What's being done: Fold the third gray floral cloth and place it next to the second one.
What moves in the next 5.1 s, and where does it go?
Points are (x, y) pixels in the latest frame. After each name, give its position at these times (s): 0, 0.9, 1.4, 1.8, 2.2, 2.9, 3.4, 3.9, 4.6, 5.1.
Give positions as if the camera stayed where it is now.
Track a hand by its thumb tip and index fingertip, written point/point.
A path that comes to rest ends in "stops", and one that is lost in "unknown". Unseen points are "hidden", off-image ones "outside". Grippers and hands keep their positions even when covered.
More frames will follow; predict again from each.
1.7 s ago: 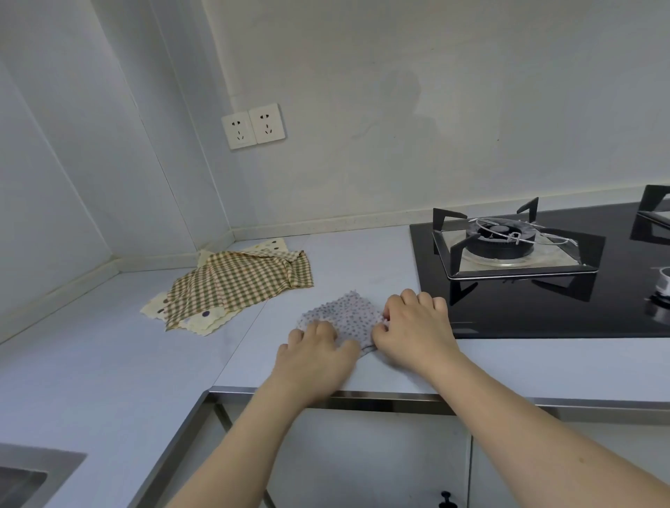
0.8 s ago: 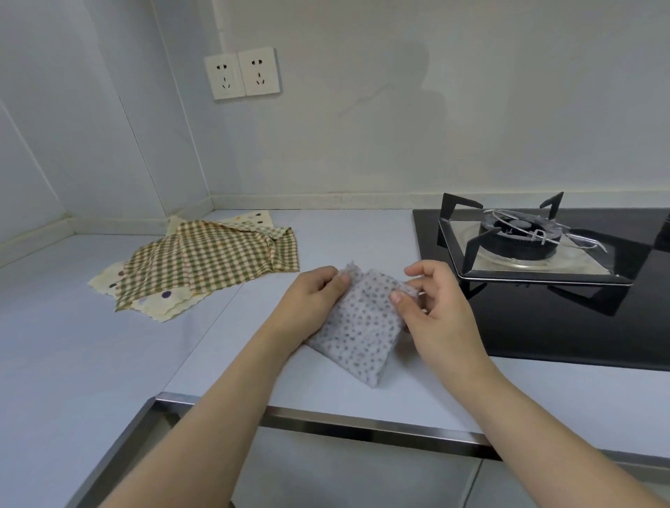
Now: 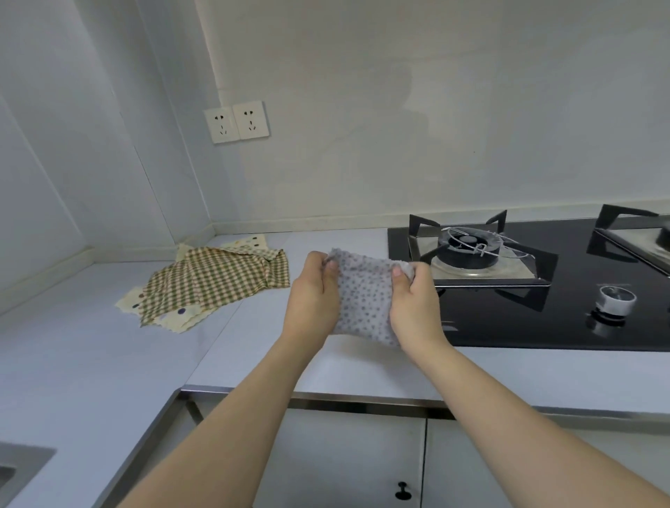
gray floral cloth: (365, 297) (487, 153) outside outside outside outside outside outside stops
left hand: (329, 257)/(333, 272) (438, 124)/(443, 141) (649, 92)/(655, 106) outside outside outside outside outside outside (622, 146)/(583, 142)
right hand: (399, 263)/(397, 266) (526, 111)/(513, 137) outside outside outside outside outside outside outside outside

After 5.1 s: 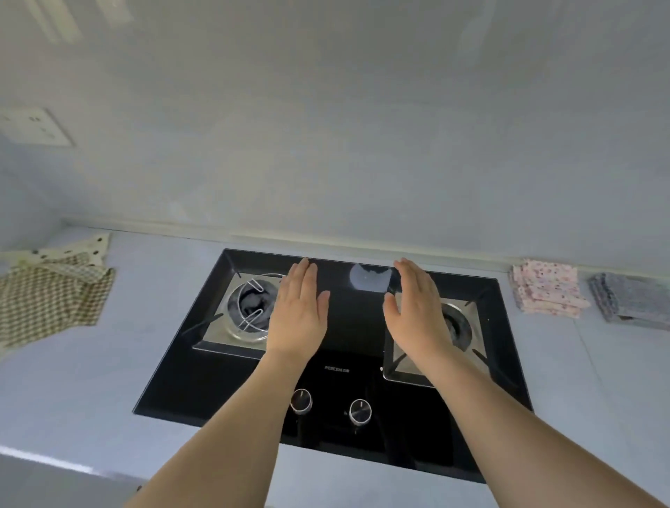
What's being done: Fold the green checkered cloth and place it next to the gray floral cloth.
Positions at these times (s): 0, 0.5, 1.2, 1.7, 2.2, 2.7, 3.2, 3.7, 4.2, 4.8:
green checkered cloth: (58, 296) (58, 296) (58, 296) (61, 294) (14, 370) (39, 416) (91, 367) (81, 388) (81, 387) (91, 377)
left hand: (324, 289)/(311, 265) (146, 283)/(143, 258) (34, 313)/(49, 307) (55, 321)/(66, 321) outside outside outside/(20, 346) outside/(13, 439) (11, 438)/(5, 437) (10, 404)/(24, 401)
right hand: (388, 293)/(396, 261) (194, 279)/(202, 250) (60, 316)/(72, 297) (85, 314)/(93, 312) outside/(5, 360) outside (90, 345)/(93, 338) (108, 411)/(108, 400) (86, 415)/(94, 403) (97, 405)/(102, 393)

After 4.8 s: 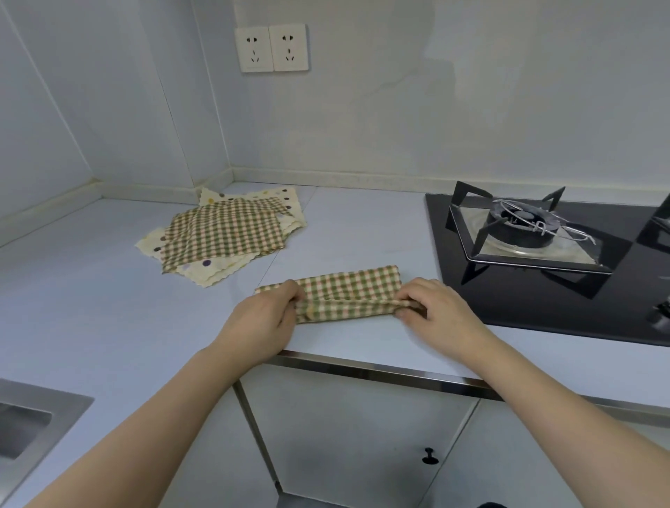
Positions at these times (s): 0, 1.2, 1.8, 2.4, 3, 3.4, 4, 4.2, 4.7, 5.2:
green checkered cloth: (341, 295) (370, 286) (362, 277) (349, 294) (353, 291) (309, 302) (332, 294) (349, 273) (325, 296) (329, 291)
left hand: (288, 298)/(299, 299) (298, 276)/(292, 278) (300, 275)/(292, 272) (289, 283)/(277, 279) (292, 258)/(286, 266) (277, 266)/(271, 269) (272, 262)/(269, 274) (290, 251)/(284, 259) (294, 279)/(290, 259) (321, 310)/(300, 273)
right hand: (395, 308)/(392, 296) (431, 252)/(439, 264) (448, 227)/(431, 222) (429, 234)/(421, 251) (420, 221)/(420, 238) (381, 263)/(383, 259) (396, 252)/(388, 256) (412, 222)/(398, 230) (332, 278)/(339, 259) (354, 267)/(356, 246)

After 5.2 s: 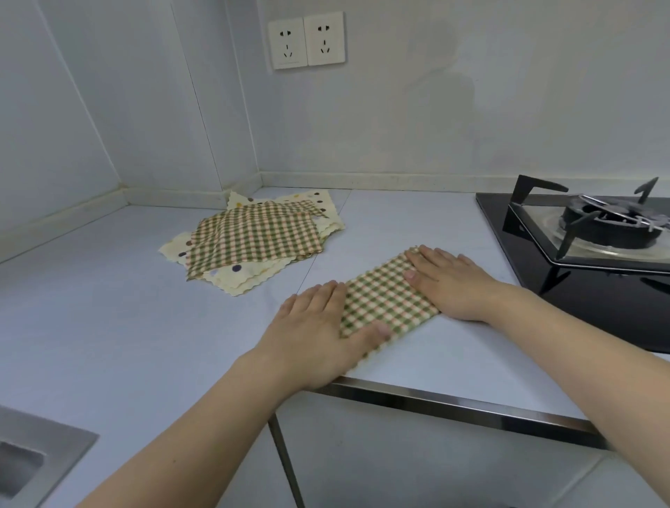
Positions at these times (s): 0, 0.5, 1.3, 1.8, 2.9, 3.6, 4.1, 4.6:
green checkered cloth: (379, 302) (400, 302) (406, 308) (408, 309) (429, 314) (516, 297) (426, 265) (567, 120)
left hand: (378, 324)/(346, 279) (336, 327)/(335, 302) (378, 273)/(366, 291) (377, 266)/(368, 267) (425, 262)/(418, 283) (506, 205)/(483, 261) (399, 216)/(400, 239) (539, 35)/(529, 71)
right hand: (409, 273)/(407, 249) (392, 371)/(393, 332) (449, 269)/(470, 295) (453, 278)/(445, 277) (486, 297)/(477, 276) (600, 236)/(542, 270) (466, 220)/(462, 248) (637, 54)/(607, 86)

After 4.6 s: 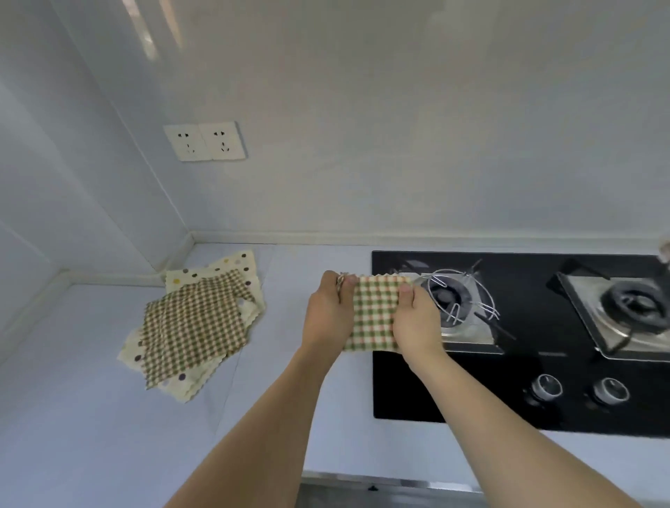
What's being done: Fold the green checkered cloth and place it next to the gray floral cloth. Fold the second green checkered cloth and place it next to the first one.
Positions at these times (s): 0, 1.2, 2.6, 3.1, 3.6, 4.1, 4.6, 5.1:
green checkered cloth: (374, 312) outside outside outside outside hidden hidden hidden
left hand: (349, 273)/(347, 290) outside outside outside outside (597, 273)/(578, 255) (375, 286)/(365, 270) (211, 342)/(223, 335)
right hand: (408, 282)/(395, 293) outside outside outside outside (661, 263)/(650, 238) (445, 272)/(434, 251) (259, 309)/(251, 301)

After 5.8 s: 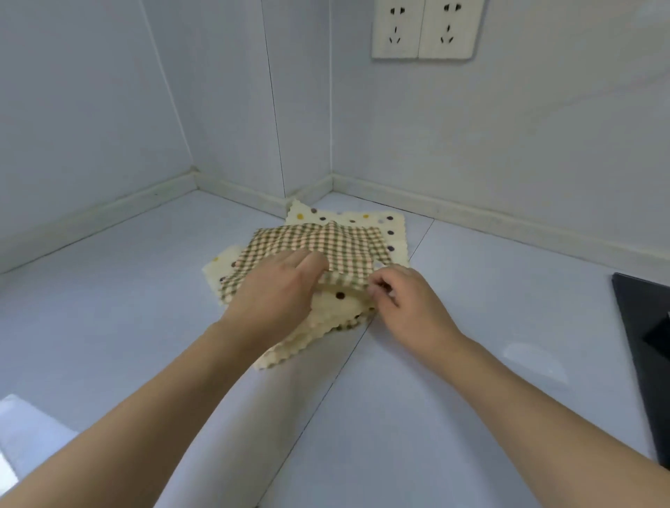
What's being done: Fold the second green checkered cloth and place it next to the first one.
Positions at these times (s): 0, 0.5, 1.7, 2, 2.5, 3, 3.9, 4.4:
green checkered cloth: (312, 255) (511, 424) (449, 433) (440, 430) (439, 423) (471, 466) (412, 433) (412, 436)
left hand: (306, 280)/(316, 277) (478, 403)/(510, 434) outside outside (345, 462)/(356, 467) outside (342, 436)/(364, 384) (356, 475)/(373, 452)

